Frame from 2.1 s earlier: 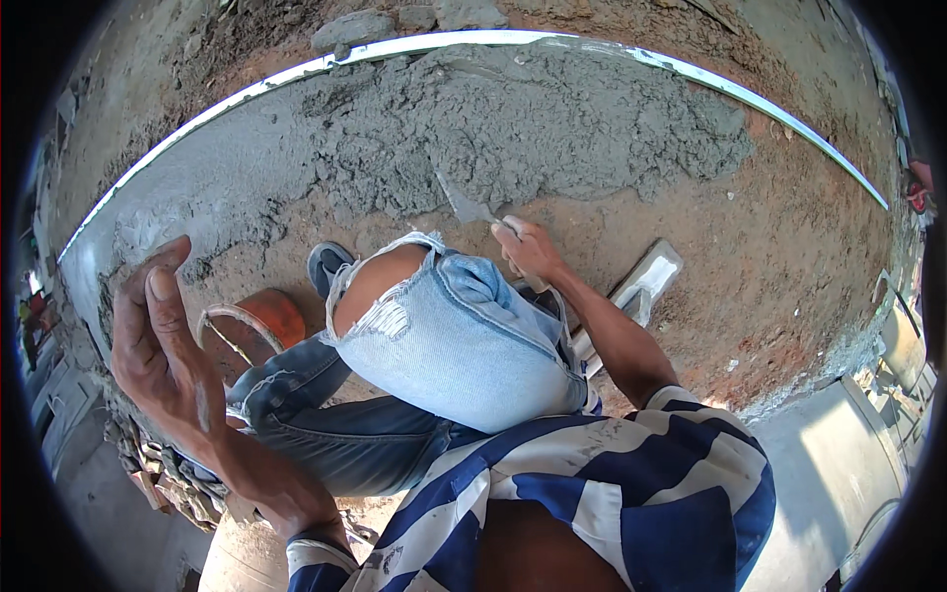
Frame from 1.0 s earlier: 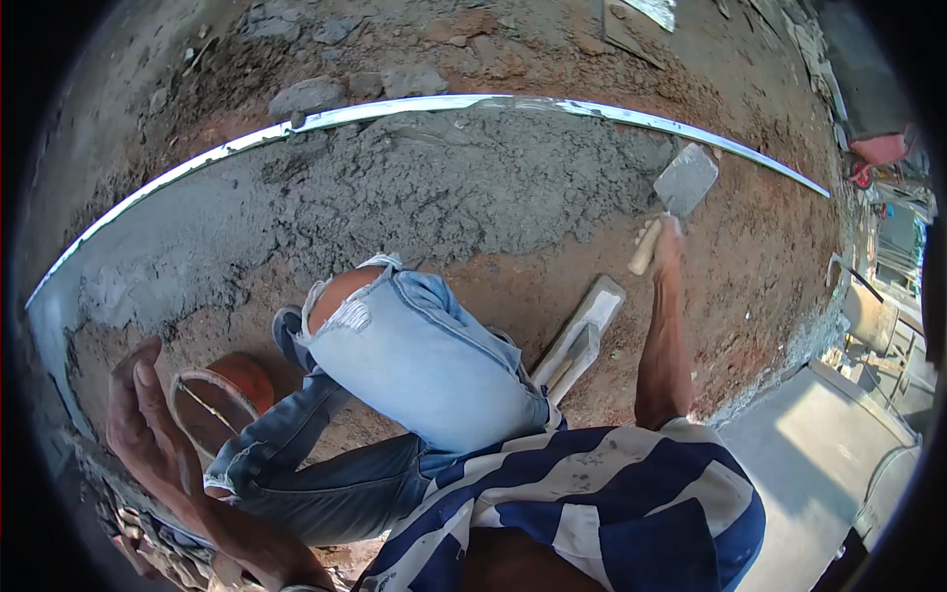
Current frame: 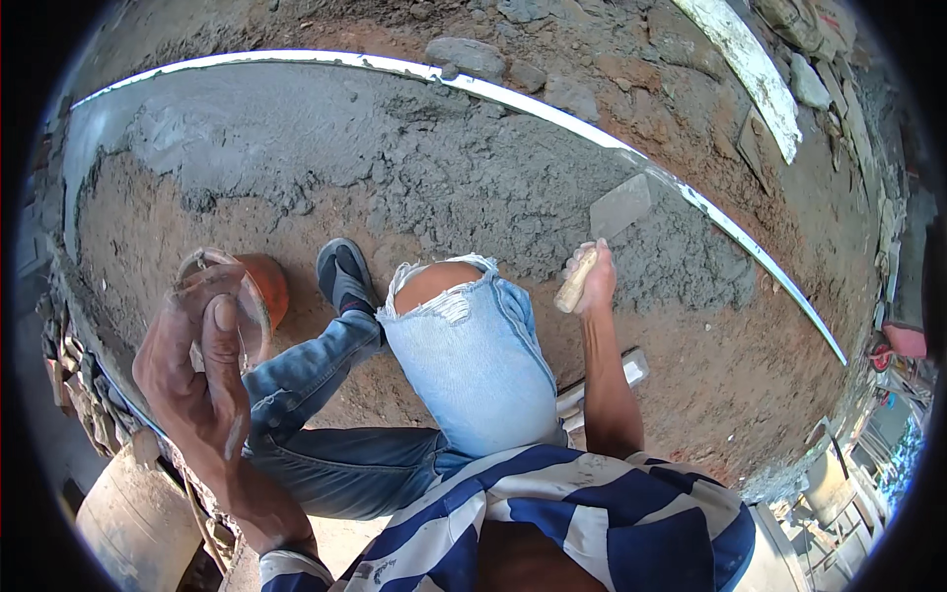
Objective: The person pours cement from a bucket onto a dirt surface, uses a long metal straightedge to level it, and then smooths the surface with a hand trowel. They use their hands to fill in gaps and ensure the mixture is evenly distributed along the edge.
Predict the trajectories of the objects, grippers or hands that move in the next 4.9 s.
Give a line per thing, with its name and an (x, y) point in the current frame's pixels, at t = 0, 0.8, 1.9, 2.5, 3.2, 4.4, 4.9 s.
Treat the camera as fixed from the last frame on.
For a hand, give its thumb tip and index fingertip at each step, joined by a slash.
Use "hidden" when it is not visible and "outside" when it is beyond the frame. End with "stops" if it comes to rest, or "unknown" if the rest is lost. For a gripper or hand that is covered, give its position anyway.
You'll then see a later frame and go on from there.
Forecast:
metal hand trowel with wooden handle: (611, 226) (477, 145) (503, 160) (432, 206) (407, 134) (403, 213) (439, 254)
left hand: (219, 300)/(224, 285) (251, 318)/(235, 305) (239, 319)/(234, 307) (248, 338)/(238, 322) (237, 327)/(229, 316) (262, 276)/(261, 260) (248, 250)/(254, 242)
right hand: (590, 234)/(574, 245) (484, 159)/(499, 171) (496, 172)/(509, 193) (438, 210)/(453, 225) (414, 158)/(433, 160) (413, 232)/(411, 249) (486, 279)/(485, 292)

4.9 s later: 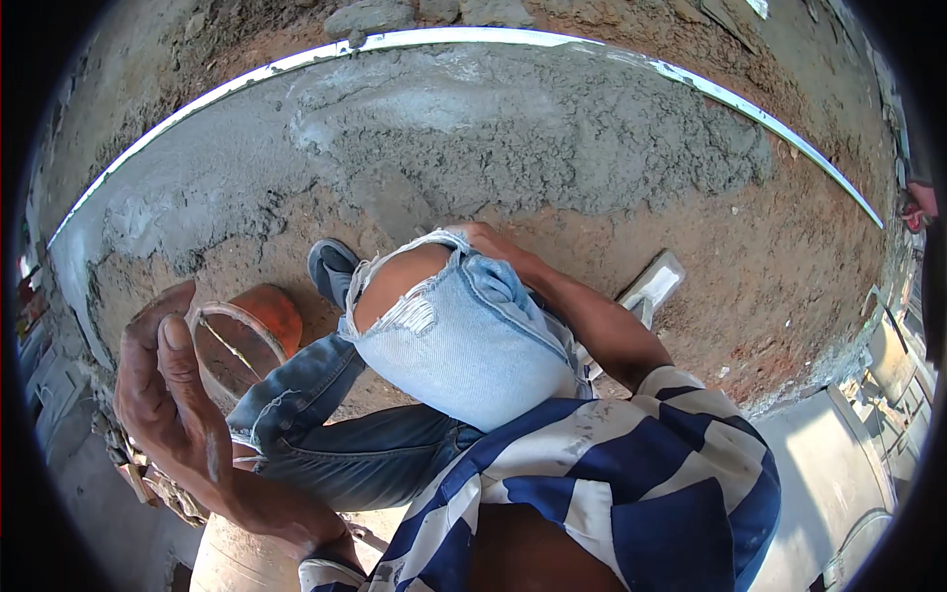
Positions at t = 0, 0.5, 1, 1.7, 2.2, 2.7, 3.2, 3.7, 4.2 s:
metal hand trowel with wooden handle: (413, 219) (648, 177) (485, 91) (478, 110) (480, 104) (651, 139) (745, 159) (747, 183) (749, 163)
left hand: (164, 319)/(181, 302) (140, 327)/(156, 305) (172, 332)/(180, 310) (187, 292)/(194, 282) (176, 305)/(185, 292) (161, 280)/(170, 273) (146, 317)/(156, 309) (155, 259)/(163, 253) (213, 221)/(204, 236)
right hand: (470, 228)/(475, 241) (631, 195)/(625, 213) (492, 114)/(486, 130) (499, 128)/(493, 150) (484, 125)/(481, 145) (651, 152)/(642, 171) (747, 168)/(736, 178) (739, 198)/(741, 205) (747, 177)/(744, 183)

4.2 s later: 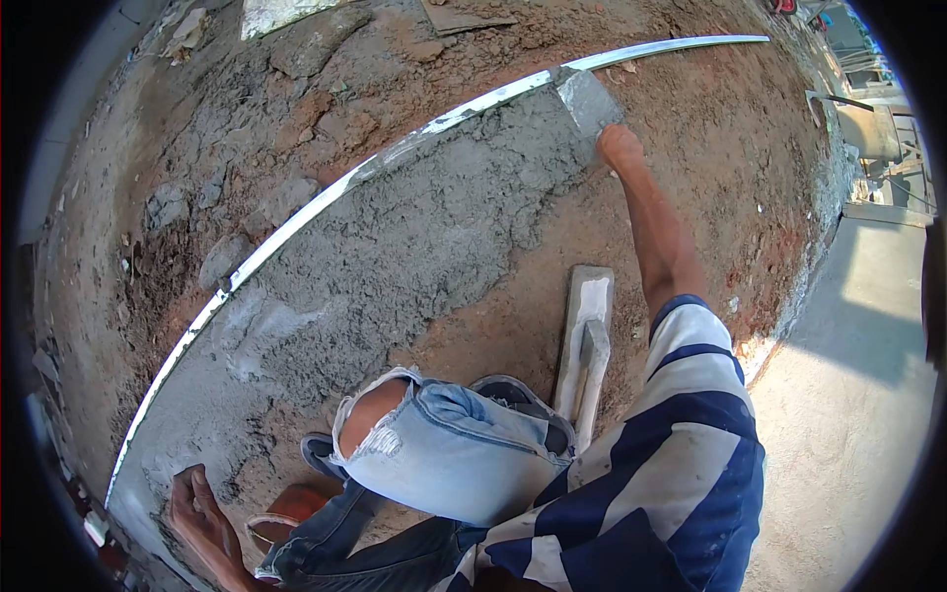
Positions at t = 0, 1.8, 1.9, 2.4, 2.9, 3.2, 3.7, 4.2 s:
metal hand trowel with wooden handle: (596, 118) (251, 331) (258, 356) (296, 307) (337, 279) (265, 336) (234, 361) (281, 311)
left hand: (188, 473)/(194, 480) (214, 543)/(215, 538) (228, 550)/(223, 543) (221, 553)/(215, 547) (230, 563)/(227, 559) (249, 574)/(243, 569) (250, 580)/(239, 574) (221, 556)/(219, 552)
right hand: (604, 133)/(608, 139) (265, 361)/(276, 346) (269, 371)/(279, 355) (300, 332)/(311, 321) (339, 295)/(340, 310) (269, 337)/(279, 354) (245, 375)/(262, 371) (282, 326)/(301, 320)

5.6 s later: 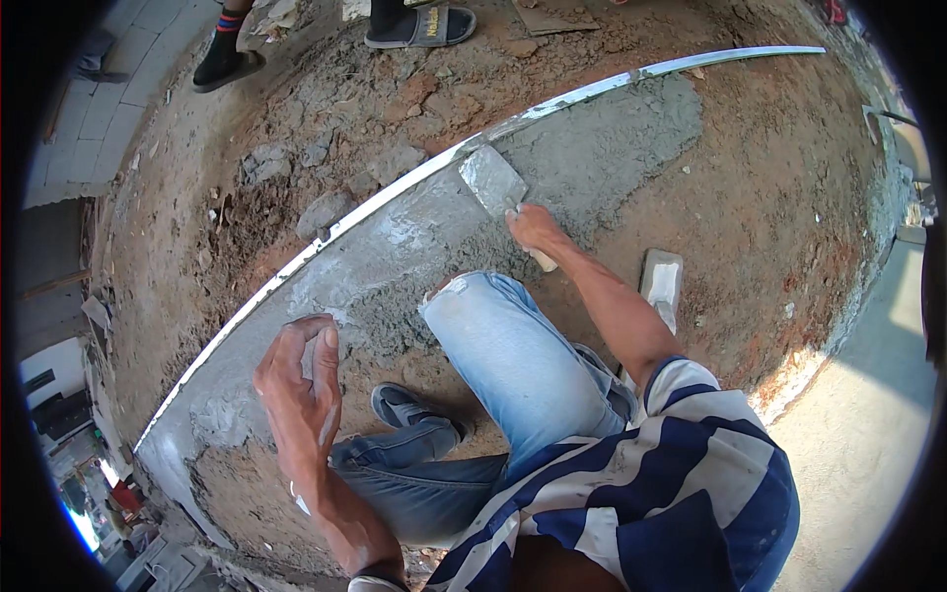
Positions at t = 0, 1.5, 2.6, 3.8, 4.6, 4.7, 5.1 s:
metal hand trowel with wooden handle: (503, 197) (684, 112) (447, 291) (326, 324) (456, 215) (491, 203) (510, 233)
left hand: (326, 332)/(320, 329) (293, 417)/(292, 424) (257, 496)/(264, 488) (282, 565)/(290, 552) (234, 474)/(249, 461) (233, 460)/(245, 449) (241, 426)/(252, 423)
right hand: (510, 214)/(523, 218) (686, 114)/(683, 128) (458, 303)/(471, 322) (332, 350)/(344, 351) (474, 229)/(488, 234) (494, 218)/(506, 227) (535, 242)/(548, 245)

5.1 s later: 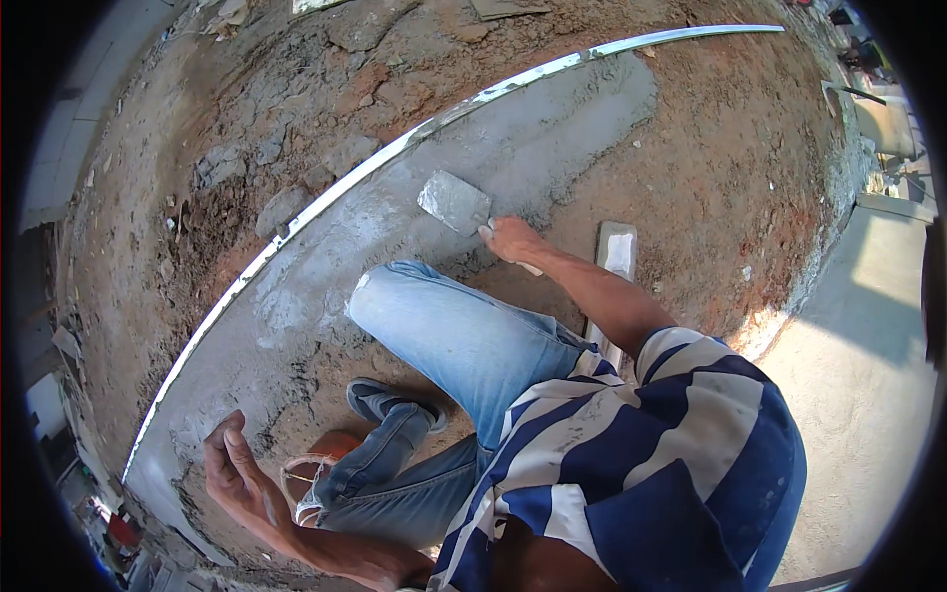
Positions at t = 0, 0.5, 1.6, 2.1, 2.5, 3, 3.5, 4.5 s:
metal hand trowel with wooden handle: (469, 213) (567, 140) (632, 89) (651, 98) (664, 111) (652, 89) (590, 118) (694, 161)
left hand: (229, 425)/(238, 421) (259, 428)/(262, 438) (300, 438)/(296, 443) (319, 444)/(318, 451) (335, 441)/(334, 452) (331, 430)/(329, 442) (340, 288)/(325, 288) (381, 243)/(377, 252)
right hand: (494, 221)/(507, 223) (580, 157)/(587, 168) (636, 101)/(644, 108) (658, 107)/(660, 124) (667, 116)/(665, 129) (651, 93)/(653, 106) (583, 122)/(590, 139) (689, 178)/(702, 186)

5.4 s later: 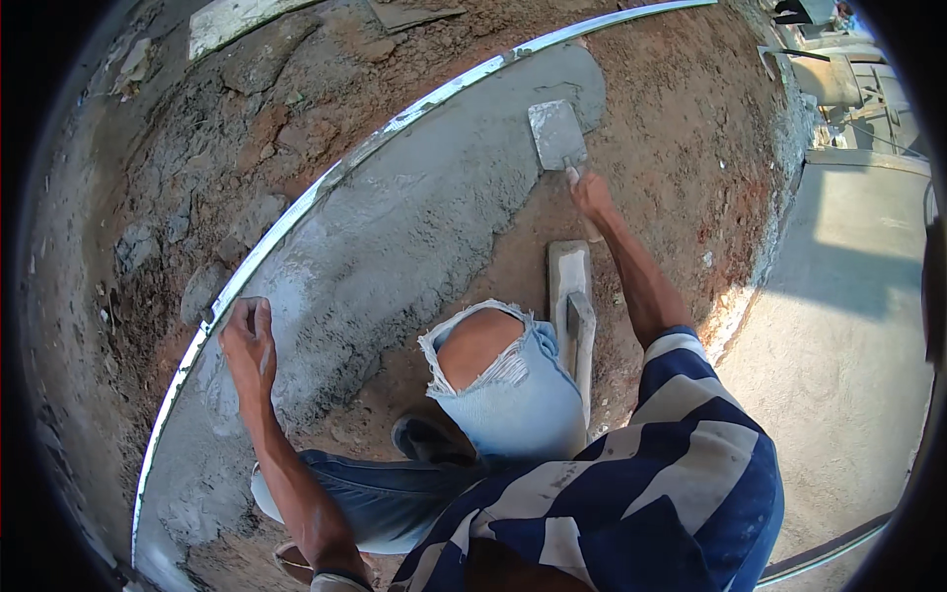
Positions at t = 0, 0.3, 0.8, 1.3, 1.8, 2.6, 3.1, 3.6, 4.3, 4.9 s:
metal hand trowel with wooden handle: (564, 155) (615, 118) (453, 187) (794, 158) (589, 192) hidden hidden (629, 250) (674, 341) (555, 270)
orange plastic bucket: (296, 561) (296, 561) (296, 561) (296, 561) (296, 561) (340, 560) outside outside hidden hidden
left hand: (262, 302)/(259, 312) (266, 314)/(262, 322) (253, 396)/(251, 400) (249, 436)/(231, 436) (264, 464)/(244, 465) (383, 563)/(376, 559) outside (315, 426)/(256, 432) (435, 381)/(368, 326) (431, 387)/(369, 333)
right hand: (561, 174)/(568, 184) (602, 141)/(611, 146) (472, 198)/(479, 217) (741, 178)/(737, 185) (552, 192)/(549, 197) (468, 139)/(469, 147) (492, 122)/(488, 131) (585, 218)/(580, 222) (641, 324)/(633, 328) (564, 301)/(568, 297)

